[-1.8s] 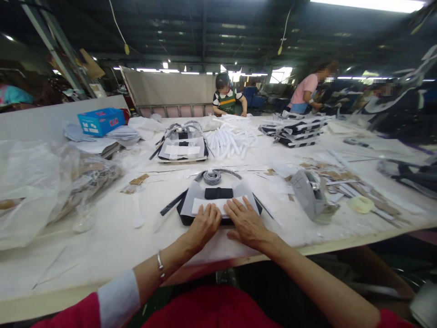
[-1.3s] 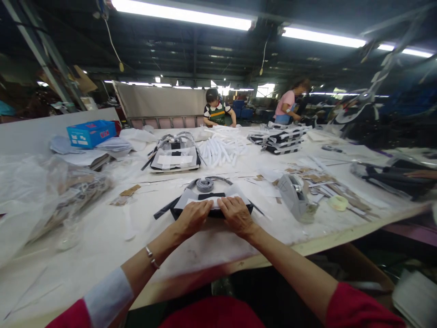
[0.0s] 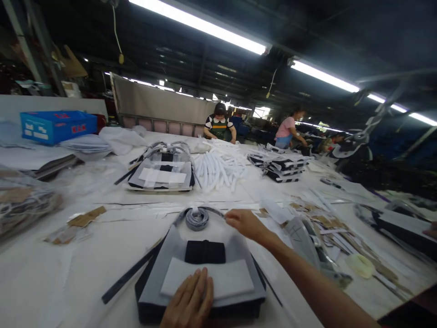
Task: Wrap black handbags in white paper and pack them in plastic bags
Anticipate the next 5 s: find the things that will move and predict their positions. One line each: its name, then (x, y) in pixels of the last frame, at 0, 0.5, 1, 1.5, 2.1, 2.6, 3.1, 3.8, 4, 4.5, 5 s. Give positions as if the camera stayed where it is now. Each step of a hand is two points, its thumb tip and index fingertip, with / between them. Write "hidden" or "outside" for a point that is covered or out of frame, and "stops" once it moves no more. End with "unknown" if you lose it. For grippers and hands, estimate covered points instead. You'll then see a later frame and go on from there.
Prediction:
black handbag with white paper and foam padding: (203, 269) (204, 269) (206, 269) (207, 268) (209, 264) (206, 269) (207, 268) (204, 258) (206, 259) (210, 276) (195, 244)
white foam roll: hidden hidden (239, 185) outside (223, 305) hidden hidden hidden hidden hidden (198, 252)
right hand: (229, 221)/(225, 220) (228, 192)/(230, 190) (257, 202)/(256, 197) outside (258, 308)/(258, 302) (221, 310)/(216, 282) (225, 303)/(216, 284) (223, 272)/(219, 260) (219, 269)/(218, 264) (216, 305)/(212, 287) (270, 260)/(270, 257)

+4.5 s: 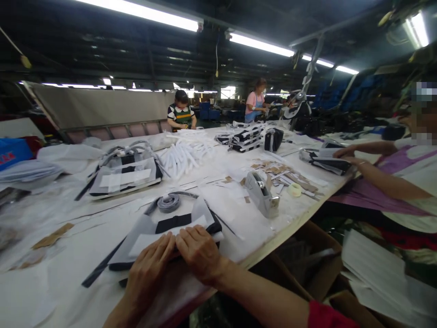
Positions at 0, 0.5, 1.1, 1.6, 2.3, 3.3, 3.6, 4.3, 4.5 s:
black handbag with white paper and foam padding: (171, 233) (157, 218) (154, 219) (154, 220) (160, 216) (171, 234) stops
white foam roll: hidden (161, 222) (158, 223) (158, 223) (164, 219) (177, 264) stops
translucent white paper strip: hidden hidden hidden (220, 217) (189, 259) (195, 255) (201, 259) stops
left hand: (161, 256)/(176, 239) (133, 244)/(136, 224) (133, 244)/(132, 220) (132, 244)/(130, 226) (138, 242)/(137, 225) (171, 265)/(177, 244) stops
right hand: (177, 248)/(174, 240) (227, 210)/(227, 208) (229, 216)/(232, 209) (231, 205)/(236, 211) (197, 272)/(206, 274) (194, 210)/(192, 214) (199, 211)/(197, 210) (189, 208)/(192, 203) (191, 202)/(194, 199)

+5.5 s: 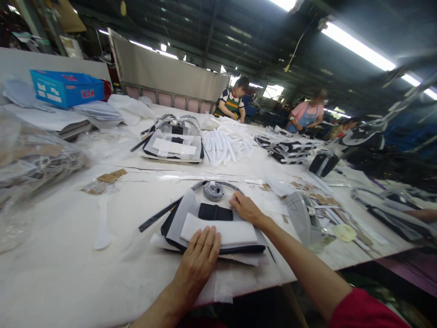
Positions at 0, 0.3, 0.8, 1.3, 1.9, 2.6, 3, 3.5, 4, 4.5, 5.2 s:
translucent white paper strip: (229, 255) (228, 256) (241, 207) (242, 229) (239, 230) (237, 259) (237, 257) (240, 259) (236, 269) (239, 270) (237, 282)
left hand: (212, 252)/(220, 236) (211, 252)/(220, 236) (212, 252)/(220, 236) (212, 253)/(221, 237) (209, 252)/(223, 236) (211, 253)/(232, 245) (210, 253)/(231, 243) (210, 252)/(230, 242) (212, 259)/(232, 248) (227, 260)/(235, 248) (226, 259)/(233, 249)
right hand: (232, 201)/(233, 204) (233, 201)/(234, 202) (244, 206)/(250, 205) (241, 246)/(233, 230) (241, 236)/(245, 238) outside/(228, 314) (235, 295)/(233, 303) (256, 318)/(252, 317) (237, 259)/(234, 255) (239, 262)/(234, 257) (252, 302)/(243, 295)

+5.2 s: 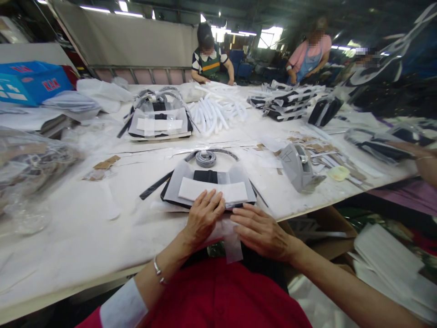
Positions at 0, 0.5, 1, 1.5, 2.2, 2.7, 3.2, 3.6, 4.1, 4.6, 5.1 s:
translucent white paper strip: (229, 223) (229, 221) (227, 201) (224, 194) (225, 193) (224, 190) (226, 189) (225, 189) (225, 191) (224, 194) (222, 190)
piece of clear tape: hidden hidden hidden hidden hidden (316, 152) (312, 165) (317, 188) (271, 189) (218, 185) (220, 180)
right hand: (242, 234)/(233, 231) (236, 232)/(226, 236) (230, 206)/(227, 210) (223, 190)/(224, 193) (221, 189)/(227, 189) (321, 149)/(319, 153) (313, 162)/(315, 165) (321, 183)/(324, 188) (273, 190)/(277, 192) (225, 194)/(223, 190) (221, 164)/(221, 160)

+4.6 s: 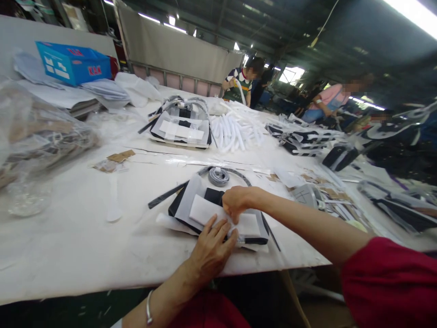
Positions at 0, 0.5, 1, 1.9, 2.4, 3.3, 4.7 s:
black handbag with white paper and foam padding: (218, 210) (219, 208) (219, 208) (221, 205) (219, 204) (219, 199) (201, 170)
translucent white paper strip: (236, 224) (235, 220) (235, 218) (235, 210) (234, 210) (241, 209) (206, 168)
left hand: (230, 241)/(238, 233) (229, 242)/(238, 233) (219, 236)/(229, 219) (188, 223)/(201, 214) (187, 227)/(201, 216) (190, 219)/(204, 209) (173, 199)/(168, 184)
right hand: (237, 225)/(235, 219) (239, 189)/(240, 186) (229, 244)/(230, 228) (204, 225)/(201, 211) (206, 225)/(202, 212) (203, 213)/(202, 209) (272, 212)/(266, 212)

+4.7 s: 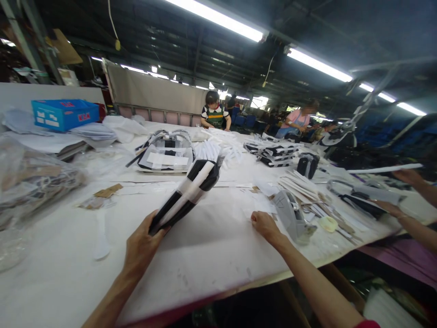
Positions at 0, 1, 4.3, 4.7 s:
black handbag with white paper and foam padding: (188, 191) (214, 224) (206, 219) (206, 220)
translucent white paper strip: (192, 190) (234, 233) (225, 227) (226, 227)
translucent white paper strip: (236, 228) (190, 284) (196, 279) (193, 279)
left hand: (163, 223)/(158, 209) (186, 246)/(198, 236) (188, 243)/(198, 232) (189, 243)/(198, 232)
right hand: (257, 221)/(252, 222) (221, 205)/(220, 210) (207, 203)/(208, 201) (201, 203)/(202, 202)

